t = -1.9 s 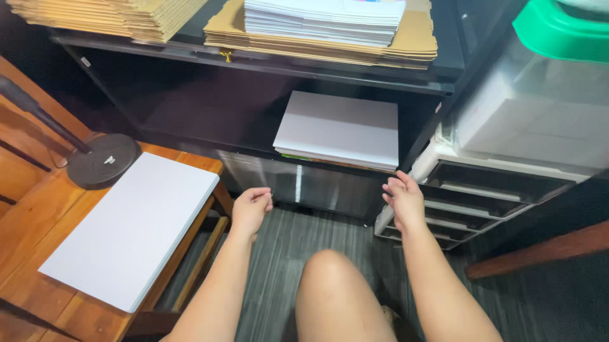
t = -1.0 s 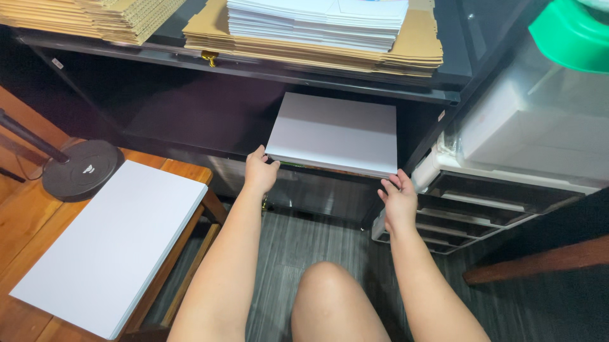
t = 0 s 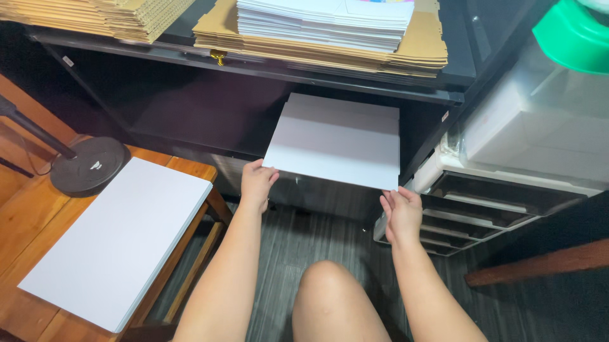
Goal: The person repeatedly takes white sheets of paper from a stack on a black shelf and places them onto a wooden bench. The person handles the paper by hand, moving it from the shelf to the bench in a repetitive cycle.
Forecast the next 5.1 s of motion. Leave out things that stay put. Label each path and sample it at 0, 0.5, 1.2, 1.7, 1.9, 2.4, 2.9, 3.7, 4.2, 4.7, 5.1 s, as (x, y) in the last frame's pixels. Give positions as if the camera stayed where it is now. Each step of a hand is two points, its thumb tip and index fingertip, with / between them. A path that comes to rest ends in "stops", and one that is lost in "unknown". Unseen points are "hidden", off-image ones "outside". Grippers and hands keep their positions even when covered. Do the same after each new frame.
white paper sheet: (335, 143) (327, 170) (324, 181) (311, 183) (291, 188) (211, 210) (134, 230) (117, 235) (121, 234) stops
left hand: (274, 168)/(262, 162) (254, 188)/(247, 186) (252, 213)/(246, 197) (240, 227)/(233, 209) (211, 239)/(212, 225) (132, 291)/(124, 276) (90, 333)/(69, 318) (84, 329)/(62, 321) (92, 323)/(70, 316) (95, 327)/(72, 318) (93, 327)/(61, 320)
right hand: (393, 192)/(399, 187) (388, 214)/(398, 210) (392, 223)/(397, 214) (388, 223)/(389, 212) (374, 219)/(373, 208) (304, 203)/(300, 191) (223, 184)/(221, 172) (196, 183)/(192, 176) (198, 183)/(194, 176) (204, 184)/(200, 178) (206, 185)/(206, 174)

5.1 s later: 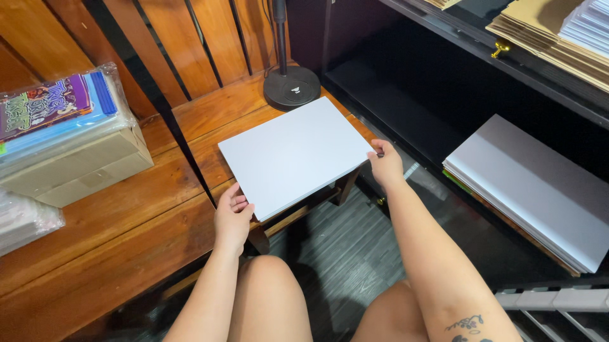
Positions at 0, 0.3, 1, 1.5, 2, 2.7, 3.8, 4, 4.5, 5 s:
left hand: (251, 207)/(235, 188) (251, 206)/(239, 189) (263, 206)/(253, 191) (265, 208)/(255, 193) (266, 208)/(257, 193) (285, 199)/(282, 190) (460, 182)/(446, 153) (454, 178)/(447, 151) (448, 175)/(439, 154) (443, 182)/(432, 162)
right hand: (370, 153)/(374, 143) (369, 153)/(371, 146) (351, 169)/(351, 162) (332, 183)/(336, 173) (333, 196)/(338, 173) (464, 247)/(471, 237) (574, 264)/(600, 270) (579, 263)/(600, 268) (580, 267)/(595, 269) (569, 275)/(579, 280)

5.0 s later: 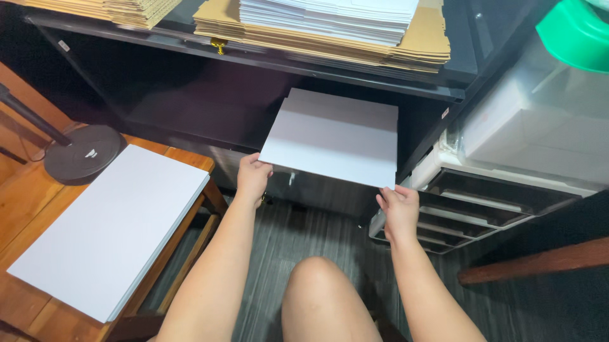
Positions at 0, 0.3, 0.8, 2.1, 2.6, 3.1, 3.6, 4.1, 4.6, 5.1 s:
white paper sheet: (331, 141) (327, 154) (328, 162) (257, 179) (134, 212) (111, 220) (116, 221) (116, 220) (119, 220) (115, 223)
left hand: (269, 171)/(256, 158) (258, 168)/(250, 168) (255, 180)/(250, 172) (178, 237)/(174, 224) (78, 315)/(67, 305) (81, 318)/(62, 316) (97, 311)/(74, 309) (100, 315)/(79, 310) (102, 316)/(81, 311) (104, 315)/(94, 300)
right hand: (386, 188)/(394, 186) (391, 197)/(395, 198) (391, 208)/(395, 203) (346, 199)/(346, 191) (238, 178)/(238, 168) (202, 167)/(200, 160) (196, 170)/(195, 164) (201, 173)/(199, 167) (204, 173)/(202, 168) (200, 178)/(195, 178)

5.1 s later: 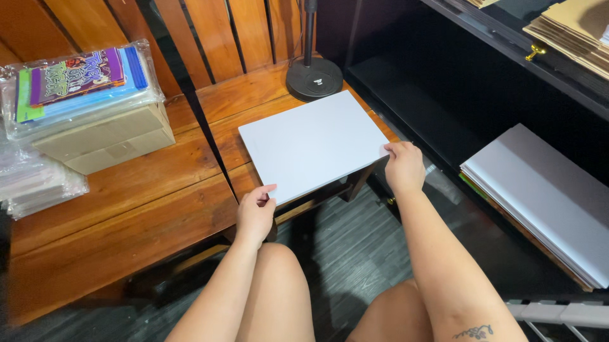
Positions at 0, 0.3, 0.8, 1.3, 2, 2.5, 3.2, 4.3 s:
white paper sheet: (548, 198) (548, 198) (548, 198) (548, 198) (548, 198) (548, 193) (541, 197) (519, 211)
left hand: (273, 202)/(273, 188) (274, 202)/(274, 187) (271, 198)/(264, 182) (359, 179)/(355, 165) (471, 187)/(466, 164) (487, 187)/(477, 163) (469, 186)/(466, 169) (444, 188)/(443, 176)
right hand: (392, 153)/(386, 149) (395, 160)/(386, 151) (388, 173)/(391, 148) (500, 253)/(505, 241) (583, 288)/outside (594, 290)/outside (594, 296)/(605, 293) (578, 308)/(589, 304)

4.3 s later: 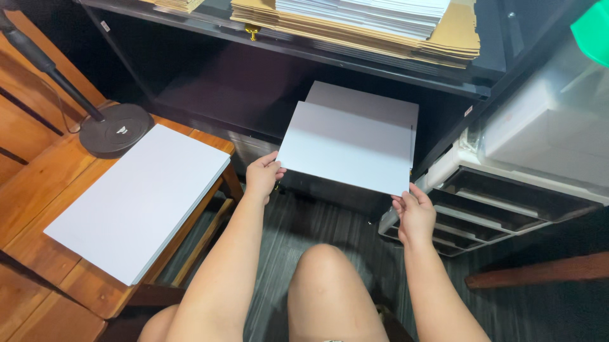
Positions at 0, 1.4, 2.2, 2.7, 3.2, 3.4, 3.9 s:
white paper sheet: (347, 146) (231, 155) (144, 189) (145, 192) (146, 193) stops
left hand: (277, 164)/(274, 154) (161, 224)/(154, 212) (111, 275)/(94, 270) (129, 275)/(104, 270) (129, 277)/(105, 272) stops
right hand: (404, 194)/(410, 186) (315, 161)/(315, 150) (219, 155)/(216, 146) (218, 158)/(215, 151) (220, 158)/(217, 150) stops

